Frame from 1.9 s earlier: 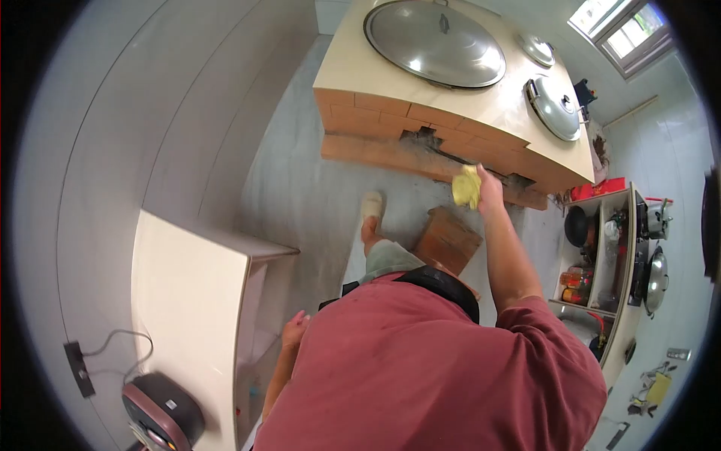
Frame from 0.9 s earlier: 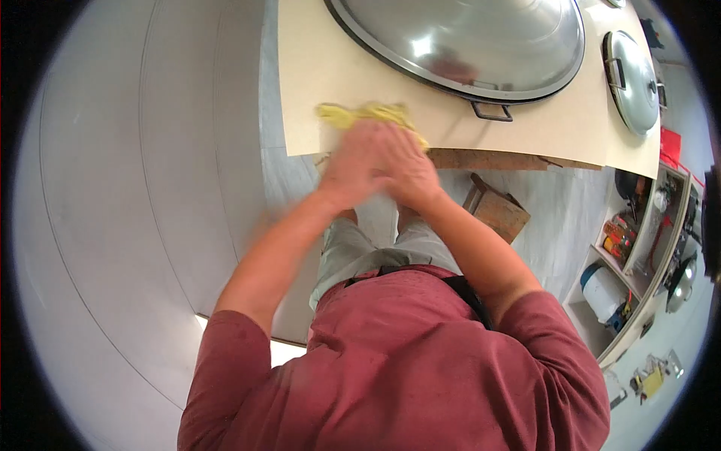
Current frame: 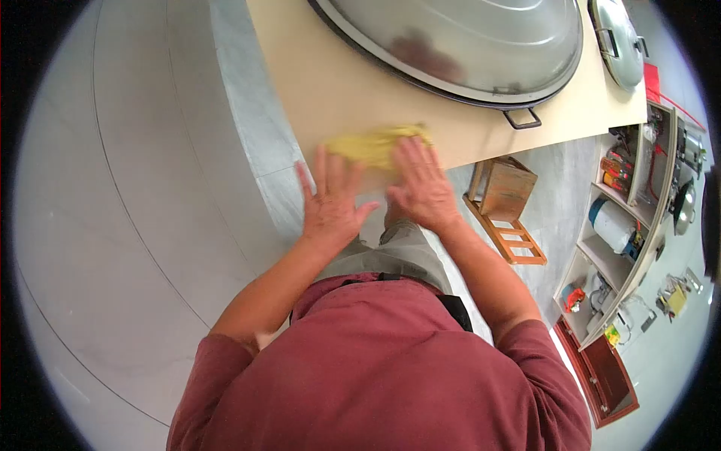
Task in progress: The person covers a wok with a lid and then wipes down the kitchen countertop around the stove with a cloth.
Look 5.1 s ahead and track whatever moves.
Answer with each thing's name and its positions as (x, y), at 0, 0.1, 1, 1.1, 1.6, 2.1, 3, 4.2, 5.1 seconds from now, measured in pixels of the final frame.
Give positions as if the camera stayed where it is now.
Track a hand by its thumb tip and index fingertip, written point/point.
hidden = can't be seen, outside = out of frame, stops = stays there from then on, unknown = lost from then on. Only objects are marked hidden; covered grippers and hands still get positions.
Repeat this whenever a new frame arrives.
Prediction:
yellow cleaning cloth: (377, 147) (405, 137) (357, 69) (345, 62) (402, 102) (407, 110) (368, 131) outside hidden
left hand: (375, 207)/(355, 161) (405, 206)/(389, 157) (360, 101)/(344, 75) (351, 93)/(335, 67) (403, 136)/(389, 101) (416, 159)/(402, 120) (367, 193)/(345, 140) (180, 116)/(187, 107) outside
right hand: (389, 193)/(396, 151) (402, 187)/(408, 146) (331, 128)/(335, 76) (316, 115)/(326, 65) (371, 161)/(381, 106) (394, 165)/(398, 125) (339, 205)/(348, 150) outside unknown

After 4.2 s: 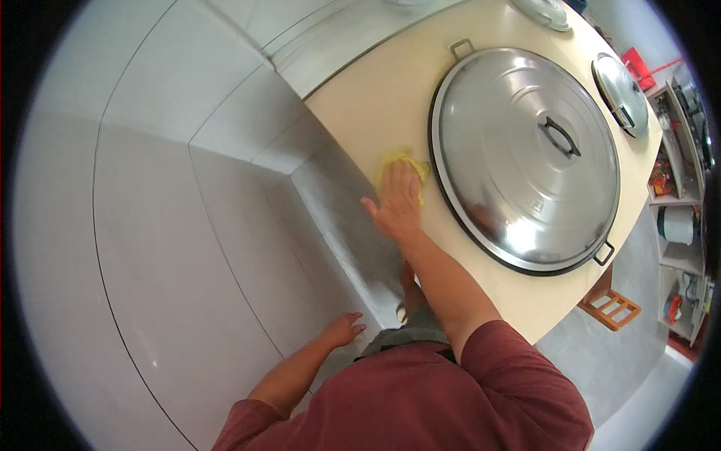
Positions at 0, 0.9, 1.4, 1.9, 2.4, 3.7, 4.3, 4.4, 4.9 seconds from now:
yellow cleaning cloth: (402, 171) (427, 49) (387, 56) (365, 64) (410, 66) (371, 40) (329, 39) (357, 17) (366, 9)
left hand: (362, 329)/(358, 317) (294, 163)/(296, 164) (297, 120)/(305, 112) (345, 71)/(353, 62) (324, 103)/(333, 97) (304, 111)/(309, 106) (296, 116)/(301, 113) (292, 117)/(296, 114) (292, 128)/(295, 125)
right hand: (363, 202)/(390, 171) (399, 53)/(423, 45) (375, 67)/(385, 55) (363, 77)/(372, 59) (391, 75)/(422, 69) (353, 47)/(360, 39) (312, 54)/(323, 35) (332, 27)/(349, 11) (349, 6)/outside

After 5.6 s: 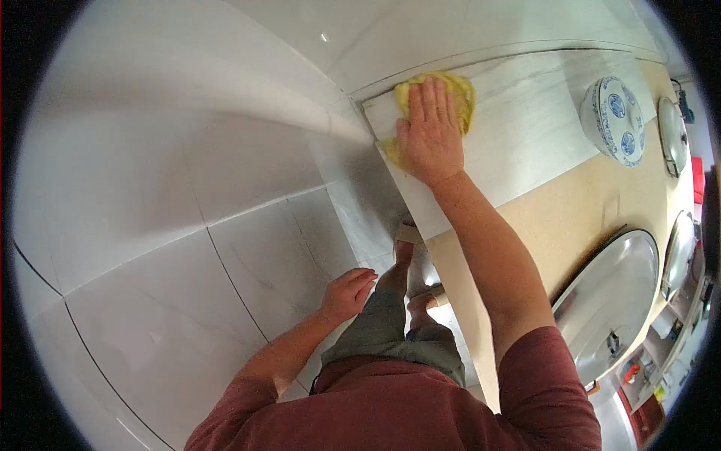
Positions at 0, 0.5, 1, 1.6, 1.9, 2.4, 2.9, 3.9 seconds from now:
yellow cleaning cloth: (434, 110) (421, 184) (398, 139) (404, 155) (424, 176) (494, 130) (550, 67) (637, 114)
left hand: (373, 285)/(375, 277) (392, 269)/(394, 256) (400, 254)/(402, 237) (390, 262)/(393, 249) (415, 190)/(407, 154) (457, 146)/(453, 102) (456, 147)/(458, 105) (558, 132)/(560, 104)
right hand: (404, 118)/(415, 84) (398, 222)/(394, 191) (373, 145)/(366, 110) (385, 165)/(376, 131) (395, 217)/(393, 182) (470, 132)/(484, 102) (544, 60)/(563, 52) (630, 121)/(630, 106)

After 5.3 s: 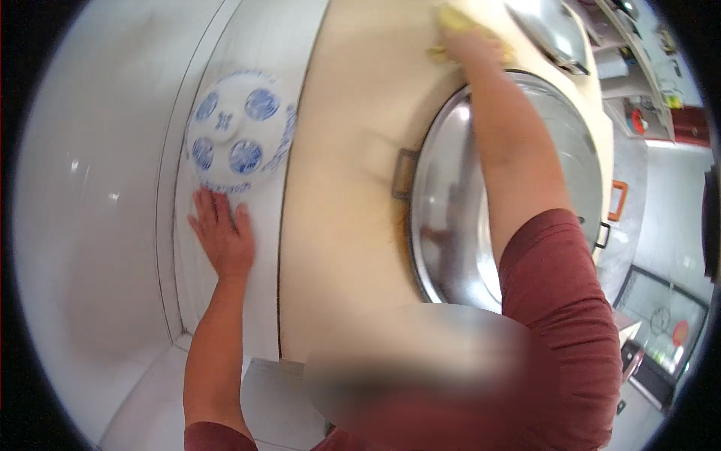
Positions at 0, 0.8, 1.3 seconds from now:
yellow cleaning cloth: (467, 36) (334, 242) (490, 342)
left hand: (239, 209)/(215, 190) (239, 197)/(220, 177) (299, 339)/(284, 318)
right hand: (445, 28)/(475, 31) (323, 285)/(327, 254) (482, 358)/(494, 344)

